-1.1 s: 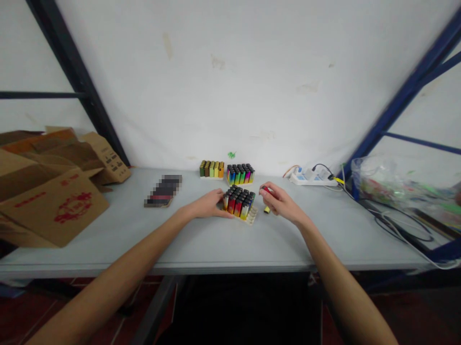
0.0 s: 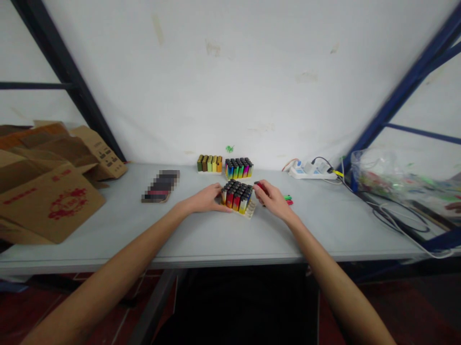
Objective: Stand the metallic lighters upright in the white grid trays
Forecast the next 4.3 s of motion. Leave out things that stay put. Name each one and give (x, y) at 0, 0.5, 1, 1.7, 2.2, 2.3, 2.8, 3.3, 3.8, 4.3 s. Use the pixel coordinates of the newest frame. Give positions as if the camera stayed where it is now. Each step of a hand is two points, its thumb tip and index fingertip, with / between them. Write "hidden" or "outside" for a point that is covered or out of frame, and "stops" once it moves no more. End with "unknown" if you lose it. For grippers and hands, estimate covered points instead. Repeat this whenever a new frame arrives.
green and gold metallic lighter: (287, 197) (287, 197) (287, 197) (287, 197) (281, 199) (282, 198) (280, 189) (275, 185) (269, 191) (269, 187)
right hand: (253, 186)/(256, 193) (254, 189)/(261, 198) (253, 193)/(261, 199) (275, 196)/(273, 194) (282, 206)/(283, 201) (280, 204)/(283, 202) (282, 184)/(282, 185) (272, 179)/(270, 181) (265, 181)/(271, 196) (268, 175)/(259, 189)

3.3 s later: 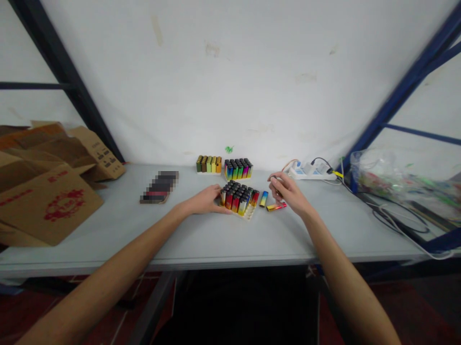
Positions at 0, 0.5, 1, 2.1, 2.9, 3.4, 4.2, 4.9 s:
green and gold metallic lighter: (274, 187) (269, 193) (269, 188) (255, 203) stops
red and gold metallic lighter: (277, 207) (277, 207) (277, 207) (277, 207) (276, 204) (271, 195) (275, 208) (273, 185)
right hand: (272, 180)/(270, 183) (265, 182)/(270, 197) (268, 176)/(259, 190) (254, 201)/(261, 203) (274, 209)/(277, 206) (269, 190)/(271, 189) (261, 202)/(265, 207) (265, 183)/(270, 193)

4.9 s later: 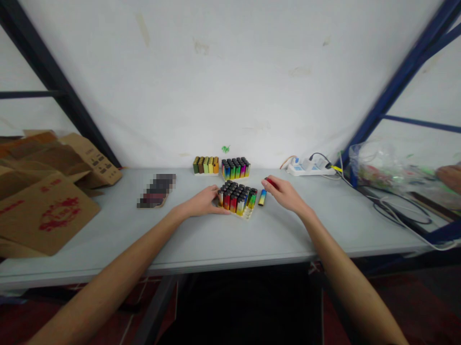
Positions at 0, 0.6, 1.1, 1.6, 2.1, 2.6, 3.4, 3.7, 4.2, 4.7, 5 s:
red and gold metallic lighter: (270, 183) (270, 191) (265, 188) (252, 205) (252, 202) stops
blue and gold metallic lighter: (263, 197) (263, 197) (263, 197) (263, 197) (263, 197) (263, 197) (268, 198) (275, 189) (272, 178) (272, 183) (273, 175)
right hand: (262, 182)/(268, 191) (261, 189)/(269, 198) (260, 185)/(268, 195) (251, 202)/(260, 207) (249, 205)/(255, 210) (255, 208)/(262, 212) (266, 200)/(264, 199) (270, 189)/(267, 188) (264, 179)/(265, 180) (265, 180)/(257, 192) (261, 179)/(260, 191)

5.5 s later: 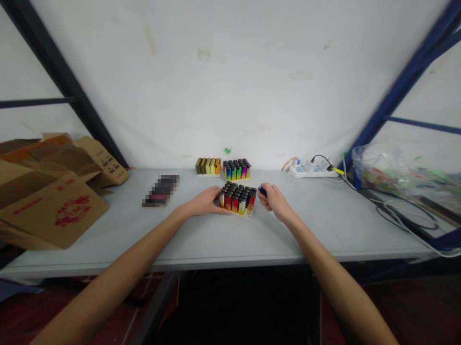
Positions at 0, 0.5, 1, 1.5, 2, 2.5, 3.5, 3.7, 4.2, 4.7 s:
white grid tray of red, silver and gold lighters: (238, 199) (237, 200) (237, 200) (237, 200) (239, 200) (238, 199) (240, 178) (239, 180) (239, 191) (239, 190)
blue and gold metallic lighter: (263, 192) (263, 189) (260, 194) (260, 189) (254, 202) (249, 203) (252, 181) (252, 182) (252, 193) (252, 193)
left hand: (231, 214)/(229, 196) (231, 214)/(227, 197) (231, 214)/(226, 198) (231, 214)/(227, 199) (232, 214)/(226, 200) (232, 214)/(226, 200) (241, 193)/(227, 171) (239, 193)/(229, 173) (236, 204)/(232, 183) (236, 204)/(232, 182)
right hand: (259, 186)/(266, 197) (257, 177)/(263, 194) (257, 187)/(263, 198) (257, 178)/(253, 193) (248, 200)/(261, 203) (241, 208)/(257, 207) (256, 157)/(246, 159) unknown

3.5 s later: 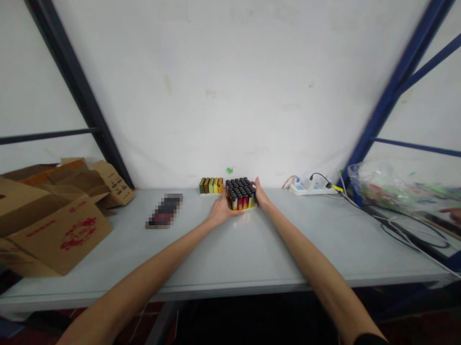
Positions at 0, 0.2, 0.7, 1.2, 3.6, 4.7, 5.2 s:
white grid tray of red, silver and gold lighters: (242, 197) (241, 200) (242, 210) stops
blue and gold metallic lighter: (254, 200) (254, 201) (255, 212) stops
left hand: (243, 212)/(230, 190) (242, 212)/(232, 192) (240, 224)/(235, 202) (240, 224)/(234, 201) (237, 222)/(233, 206) (239, 223)/(236, 203) (216, 200)/(214, 207)

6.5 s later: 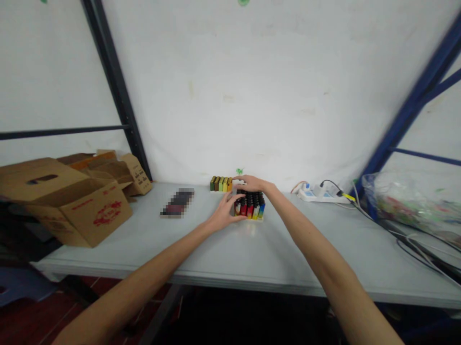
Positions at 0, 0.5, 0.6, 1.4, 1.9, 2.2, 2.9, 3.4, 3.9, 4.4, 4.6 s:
white grid tray of red, silver and gold lighters: (250, 207) (250, 209) (250, 209) (250, 195) (251, 192) stops
white grid tray of blue, green and purple lighters: (249, 190) (272, 198) (275, 200) (276, 213) (271, 217) (266, 219) (257, 220) (258, 215) (275, 209) (279, 212) (278, 213)
left hand: (246, 218)/(244, 197) (245, 221)/(244, 195) (246, 223)/(240, 191) (247, 206)/(239, 182) (247, 203)/(238, 182) (237, 199)/(238, 196) (238, 204)/(238, 209) (239, 209)/(244, 209) (263, 227)/(258, 199) (285, 229)/(272, 196) (282, 229)/(274, 197)
right hand: (234, 188)/(234, 182) (258, 190)/(258, 189) (262, 189)/(262, 190) (264, 200)/(264, 198) (255, 201)/(258, 200) (250, 202)/(253, 200) (243, 209)/(250, 199) (244, 202)/(255, 197) (266, 194)/(271, 195) (276, 196)/(277, 204) (278, 197)/(277, 202)

